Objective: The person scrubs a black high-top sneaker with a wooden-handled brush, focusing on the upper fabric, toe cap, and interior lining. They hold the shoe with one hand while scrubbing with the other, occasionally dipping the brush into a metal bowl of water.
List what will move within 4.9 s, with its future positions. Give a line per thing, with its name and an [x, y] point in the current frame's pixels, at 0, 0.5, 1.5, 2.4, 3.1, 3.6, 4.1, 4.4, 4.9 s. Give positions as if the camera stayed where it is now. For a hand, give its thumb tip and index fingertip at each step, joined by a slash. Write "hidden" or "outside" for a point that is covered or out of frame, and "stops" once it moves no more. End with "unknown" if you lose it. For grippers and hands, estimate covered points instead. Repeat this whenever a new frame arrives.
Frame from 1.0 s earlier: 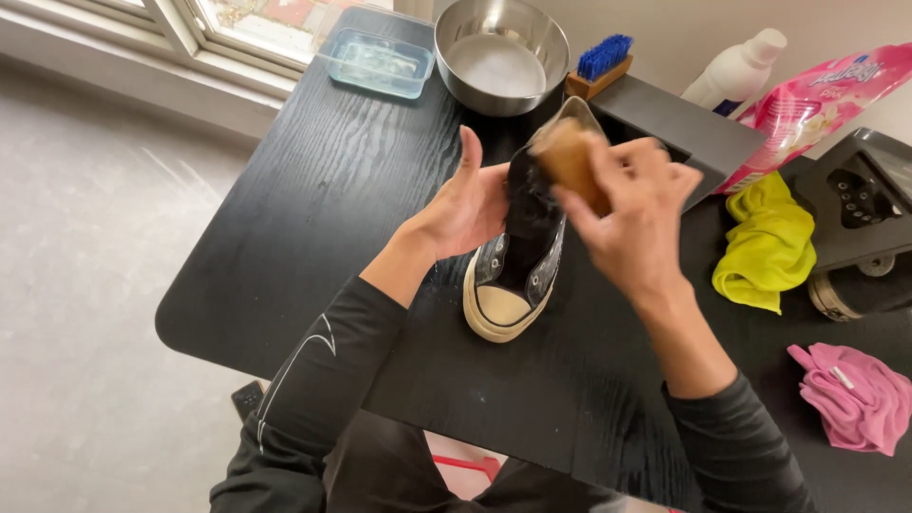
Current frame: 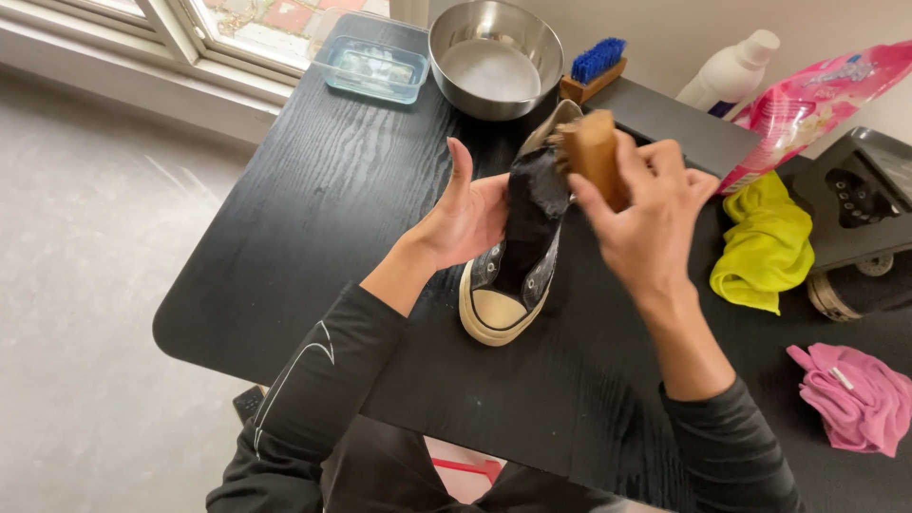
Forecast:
black high-top sneaker: [519, 245] [518, 249] [525, 222] [516, 250] [512, 247] [524, 236] [528, 239] [523, 233] [523, 233]
wooden brush with brown bristles: [591, 158] [570, 188] [520, 244] [553, 208] [539, 203] [585, 246] [645, 290] [524, 311] [336, 189]
left hand: [450, 147]/[556, 181] [505, 164]/[534, 175] [512, 149]/[537, 163] [525, 147]/[547, 159] [541, 135]/[543, 172] [548, 164]/[553, 130] [530, 201]/[530, 195] [513, 364]/[496, 276] [347, 216]/[315, 194]
right hand: [569, 187]/[613, 136] [555, 225]/[583, 174] [538, 254]/[527, 219] [575, 225]/[552, 199] [578, 203]/[528, 190] [617, 245]/[585, 227] [664, 307]/[665, 272] [534, 330]/[558, 283] [552, 287]/[566, 263]

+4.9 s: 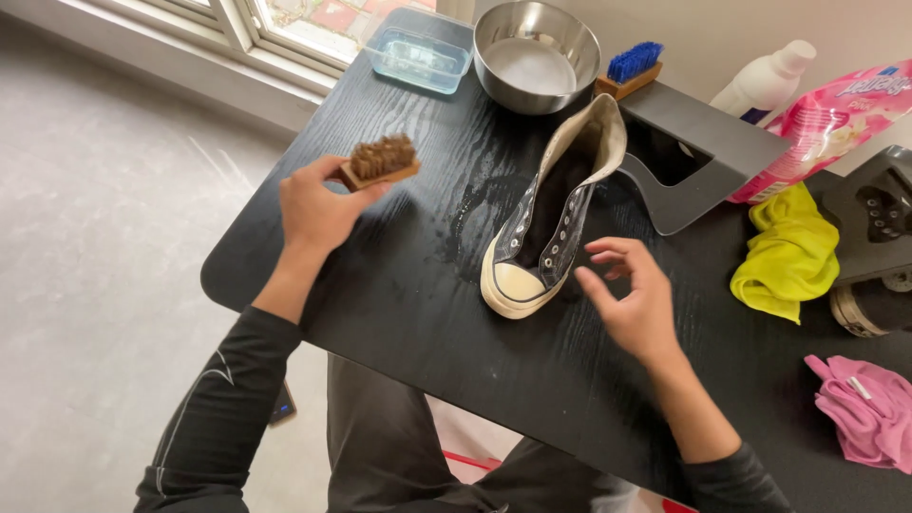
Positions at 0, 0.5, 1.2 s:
left hand: [389, 188]/[361, 166] [387, 204]/[332, 149] [460, 276]/[457, 181]
right hand: [577, 270]/[592, 247] [649, 241]/[663, 229] [703, 248]/[711, 240]

